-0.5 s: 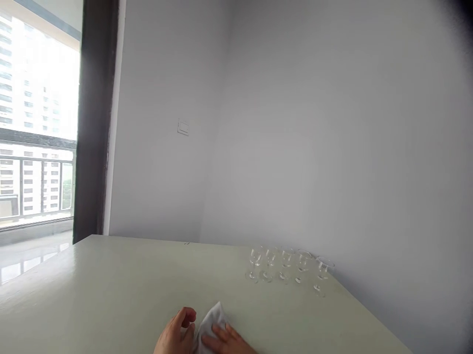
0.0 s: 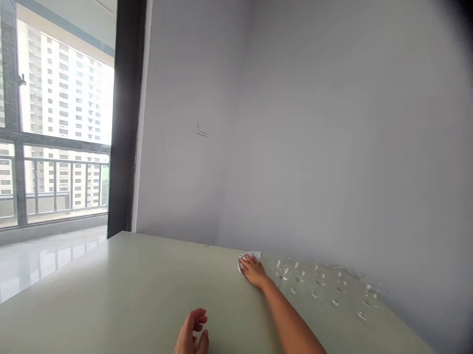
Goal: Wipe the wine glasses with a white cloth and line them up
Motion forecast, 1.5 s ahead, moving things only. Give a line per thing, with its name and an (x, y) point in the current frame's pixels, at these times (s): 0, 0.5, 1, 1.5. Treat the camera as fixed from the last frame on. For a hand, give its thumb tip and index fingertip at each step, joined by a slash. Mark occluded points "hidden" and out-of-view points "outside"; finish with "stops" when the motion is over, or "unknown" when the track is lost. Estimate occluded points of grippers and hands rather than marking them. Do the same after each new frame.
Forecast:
white cloth: (249, 262) (208, 271) (209, 347) outside
right hand: (240, 270)/(240, 260) (202, 284)/(198, 274) outside outside

